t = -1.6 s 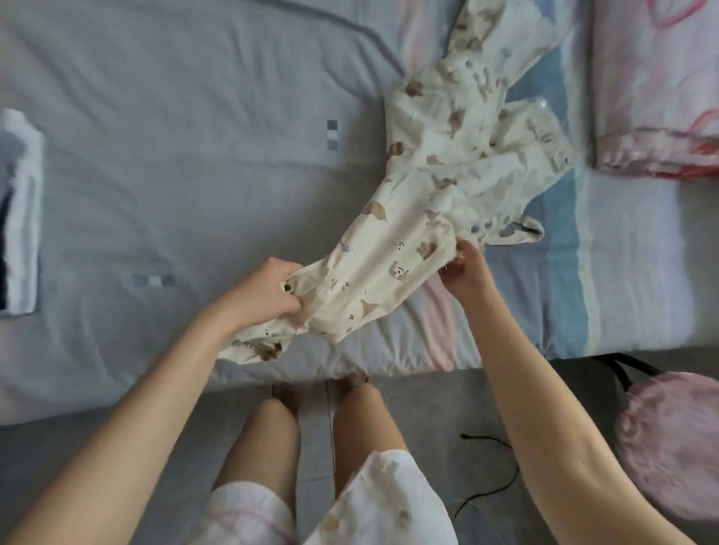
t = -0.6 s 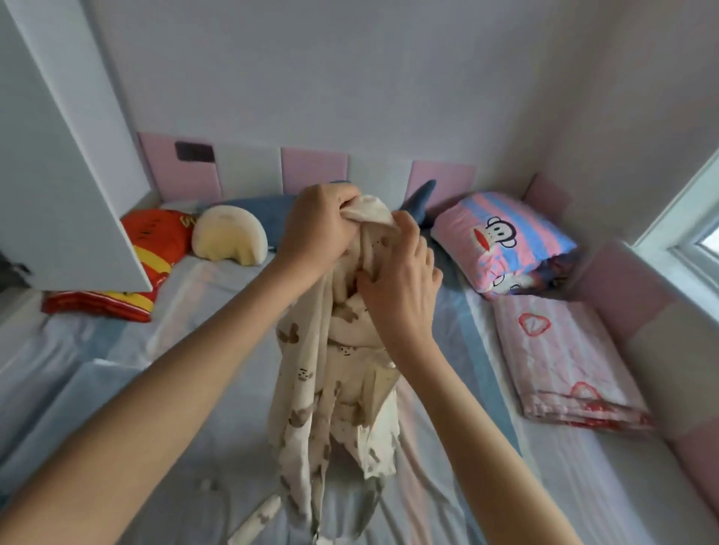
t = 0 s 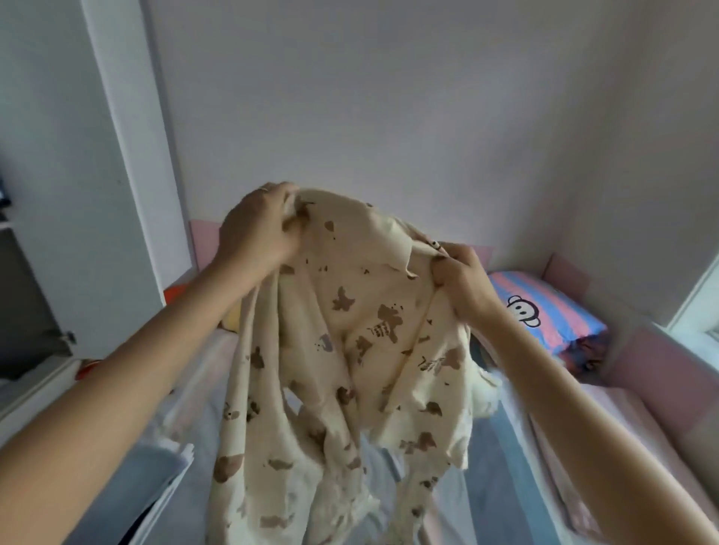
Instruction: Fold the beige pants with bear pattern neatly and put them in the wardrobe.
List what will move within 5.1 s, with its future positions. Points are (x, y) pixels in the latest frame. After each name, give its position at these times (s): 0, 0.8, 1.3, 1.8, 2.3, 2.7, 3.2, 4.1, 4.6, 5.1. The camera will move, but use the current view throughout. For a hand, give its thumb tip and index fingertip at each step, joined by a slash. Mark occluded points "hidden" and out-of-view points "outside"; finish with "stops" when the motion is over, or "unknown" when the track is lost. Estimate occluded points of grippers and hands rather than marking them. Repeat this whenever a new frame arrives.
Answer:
beige bear-pattern pants: (343, 343) (327, 414) (292, 414) (281, 417) (324, 406) (343, 414) (357, 492) (333, 481) outside (385, 197)
left hand: (312, 222)/(310, 196) (344, 265)/(342, 271) (268, 287)/(281, 305) (265, 268)/(289, 275) (227, 269)/(230, 274) (234, 293)/(248, 289) (277, 417)/(287, 421) (269, 424)/(270, 393) outside (311, 126)/(306, 102)
right hand: (430, 271)/(424, 279) (386, 415)/(399, 390) (423, 310)/(449, 300) (347, 437)/(355, 429) (459, 281)/(456, 287) (507, 292)/(499, 292) (484, 362)/(480, 356) (456, 429)/(463, 411) outside (514, 160)/(519, 140)

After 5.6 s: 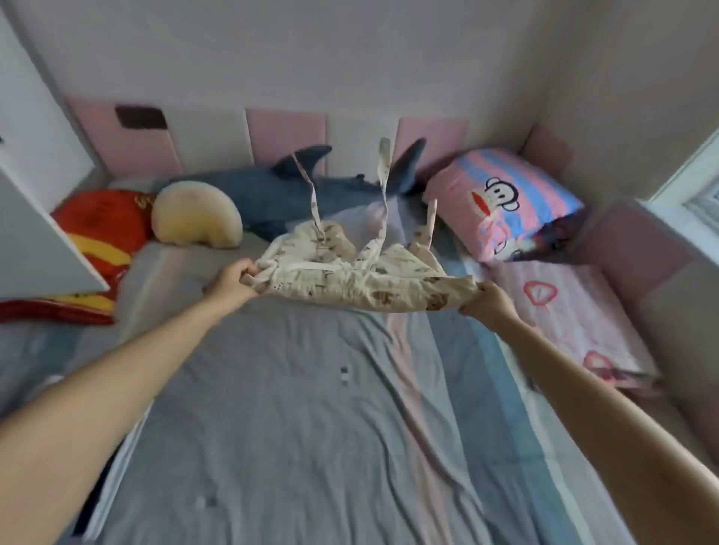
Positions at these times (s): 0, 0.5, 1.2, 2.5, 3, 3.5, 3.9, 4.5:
beige bear-pattern pants: (354, 275) (333, 410) (331, 428) (330, 479) outside outside (405, 94) outside
left hand: (266, 270)/(251, 265) (248, 539)/(243, 537) (277, 516)/(267, 510) (220, 415)/(222, 417) outside unknown
right hand: (464, 294)/(471, 286) (420, 542)/(425, 535) (406, 518)/(410, 515) (435, 420)/(444, 411) outside unknown

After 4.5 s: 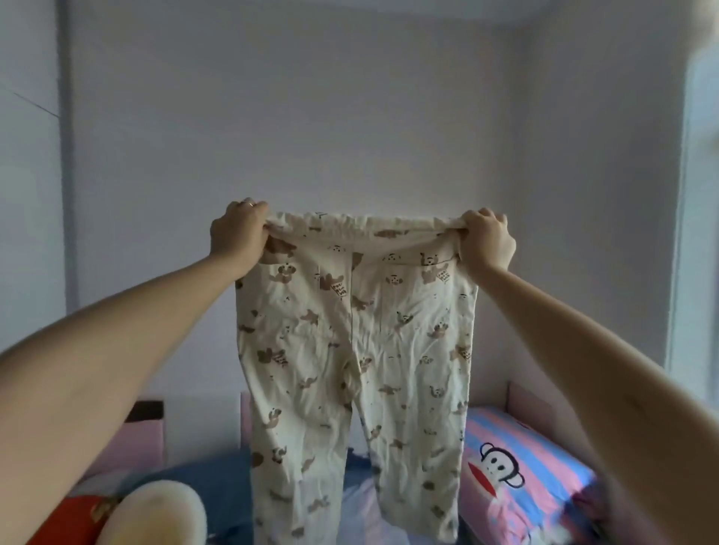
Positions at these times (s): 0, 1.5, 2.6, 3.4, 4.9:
beige bear-pattern pants: (354, 360) outside outside outside outside
left hand: (256, 224)/(259, 223) outside outside unknown
right hand: (471, 229)/(464, 229) outside outside outside outside

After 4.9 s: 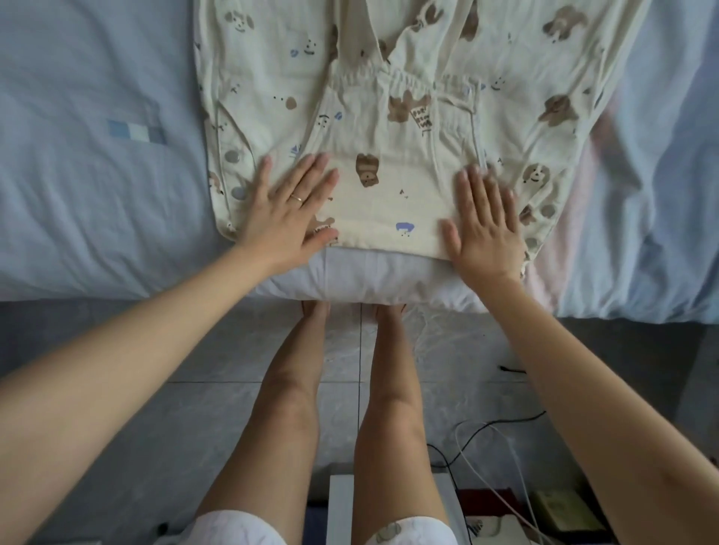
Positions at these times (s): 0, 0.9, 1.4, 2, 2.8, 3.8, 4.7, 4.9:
beige bear-pattern pants: (393, 101) (397, 73) (409, 26) hidden hidden hidden hidden hidden
left hand: (336, 225)/(333, 165) (307, 239)/(312, 185) (234, 208)/(284, 199) unknown
right hand: (447, 214)/(466, 170) (444, 249)/(465, 197) (523, 253)/(493, 229) unknown

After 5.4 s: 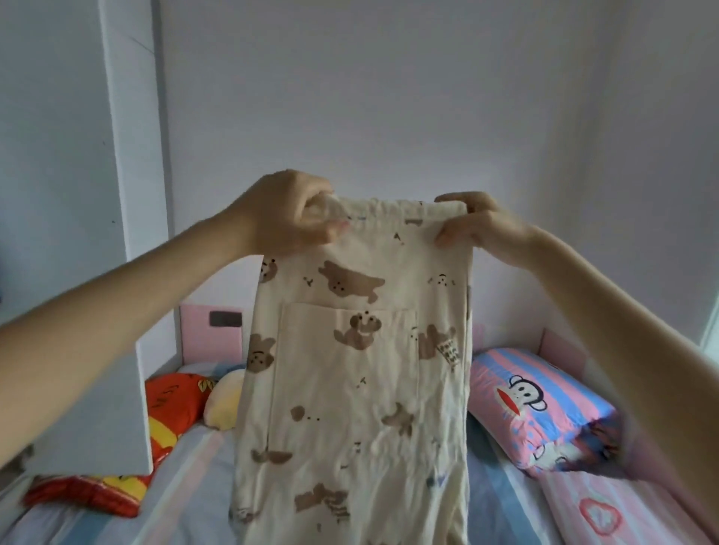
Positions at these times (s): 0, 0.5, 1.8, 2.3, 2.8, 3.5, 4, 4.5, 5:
beige bear-pattern pants: (357, 393) (380, 333) outside outside outside outside outside outside outside
left hand: (343, 213)/(303, 216) (334, 211)/(352, 194) outside outside outside outside outside outside outside
right hand: (441, 243)/(441, 230) (435, 210)/(425, 204) outside outside outside outside outside outside outside

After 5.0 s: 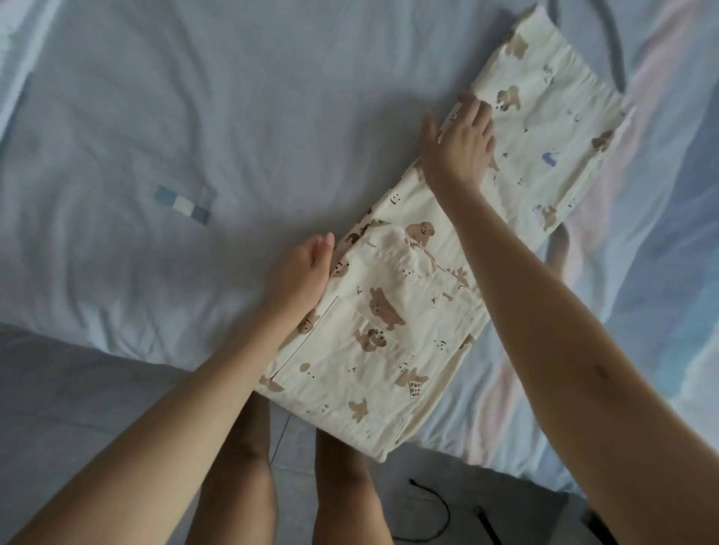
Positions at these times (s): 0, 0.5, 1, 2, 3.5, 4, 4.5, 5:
beige bear-pattern pants: (433, 242) (436, 261) (428, 281) (468, 240) (445, 235) hidden outside outside
left hand: (334, 236)/(328, 259) (299, 352)/(265, 313) (297, 390)/(283, 383) (409, 255)/(394, 219) (372, 237)/(338, 242) unknown
right hand: (435, 117)/(459, 101) (365, 418)/(384, 357) (366, 437)/(363, 382) (559, 248)/(568, 245) (485, 263)/(486, 245) outside outside outside

